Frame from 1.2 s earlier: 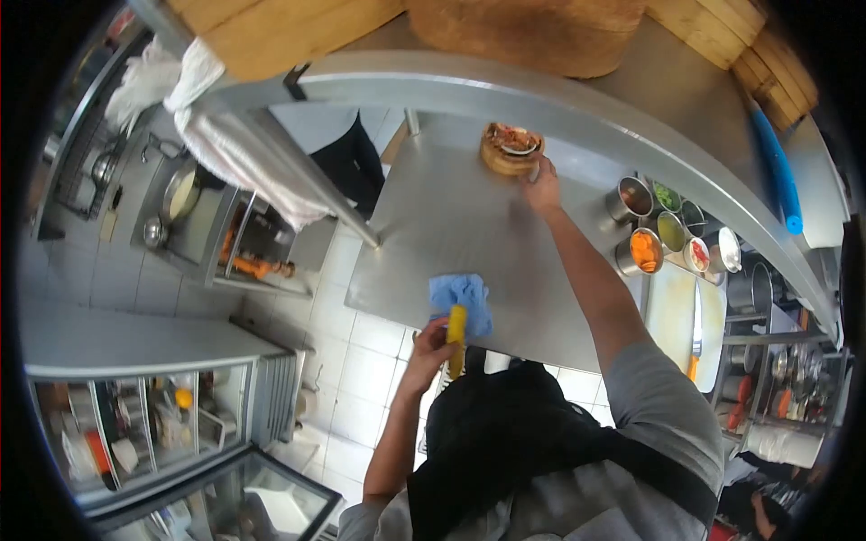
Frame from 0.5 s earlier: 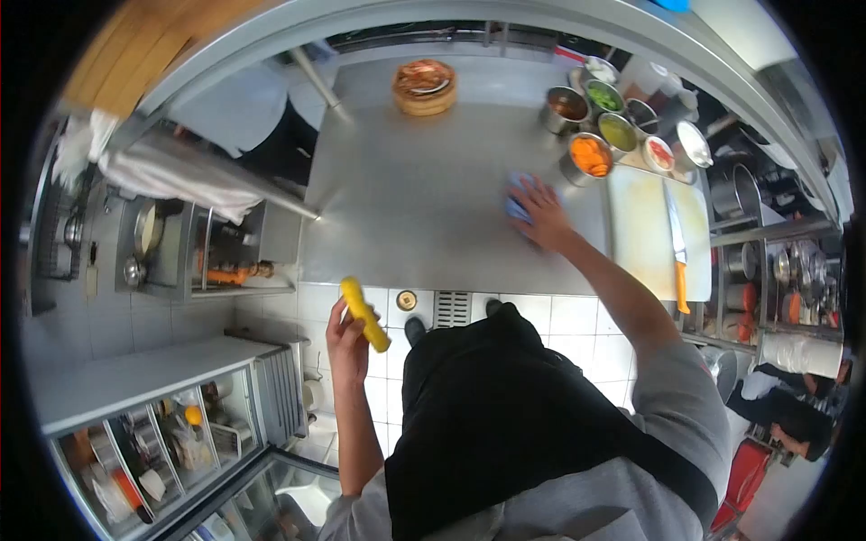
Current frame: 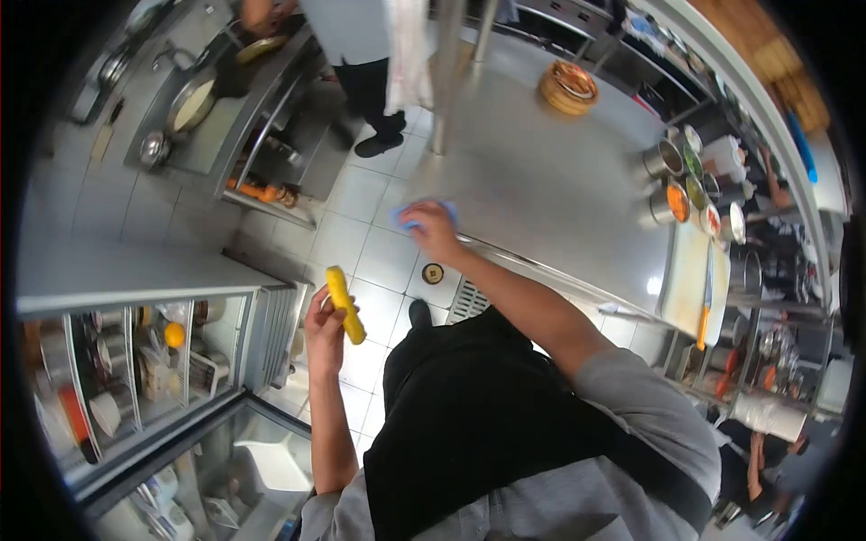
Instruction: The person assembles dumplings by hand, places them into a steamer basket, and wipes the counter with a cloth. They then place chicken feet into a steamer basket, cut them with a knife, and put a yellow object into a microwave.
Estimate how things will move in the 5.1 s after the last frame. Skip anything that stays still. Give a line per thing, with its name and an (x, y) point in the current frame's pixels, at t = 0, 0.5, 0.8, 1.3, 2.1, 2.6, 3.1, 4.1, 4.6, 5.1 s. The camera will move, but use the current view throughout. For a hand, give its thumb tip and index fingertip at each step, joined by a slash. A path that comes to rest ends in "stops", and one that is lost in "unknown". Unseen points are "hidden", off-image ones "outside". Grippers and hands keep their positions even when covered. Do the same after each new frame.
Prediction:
long yellow object: (345, 304) (311, 422) (320, 401) (344, 363) (295, 298) (308, 285) (336, 398) outside outside outside
blue cloth: (424, 215) (479, 234) (479, 234) (479, 234) hidden hidden hidden hidden hidden hidden
glass refrigerator door: (210, 480) (210, 480) (210, 480) outside (74, 453) (69, 435) (209, 476) (209, 476) (209, 476) hidden
left hand: (343, 310)/(333, 282) (314, 425)/(291, 415) (306, 461)/(282, 459) outside (69, 414)/(81, 421) (50, 314)/(57, 329) (503, 464)/(504, 468) (544, 502)/(546, 495) outside outside
right hand: (429, 222)/(420, 211) (420, 216)/(411, 198) (320, 412)/(317, 410) (345, 375)/(345, 373) (301, 312)/(302, 308) (311, 301)/(313, 299) (334, 412)/(340, 406) outside outside outside

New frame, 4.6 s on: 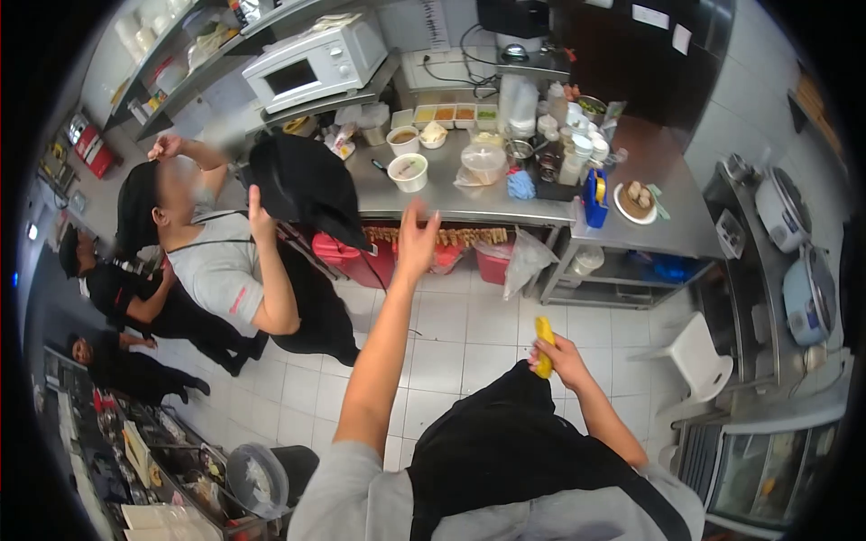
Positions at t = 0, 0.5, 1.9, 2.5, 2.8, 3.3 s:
long yellow object: (544, 346) (570, 249) (476, 174) (305, 93) (302, 73) hidden
white microwave door: (292, 74) (292, 74) (236, 115) (230, 118) (239, 114) (276, 90)
left hand: (437, 214)/(426, 202) (383, 87)/(377, 95) (229, 112)/(201, 142) (221, 131)/(205, 140) (244, 130)/(230, 133) (299, 95)/(270, 83)
right hand: (539, 337)/(535, 342) (567, 241)/(563, 248) (472, 171)/(470, 179) (299, 94)/(305, 96) (296, 77)/(302, 74) (329, 110)/(331, 107)

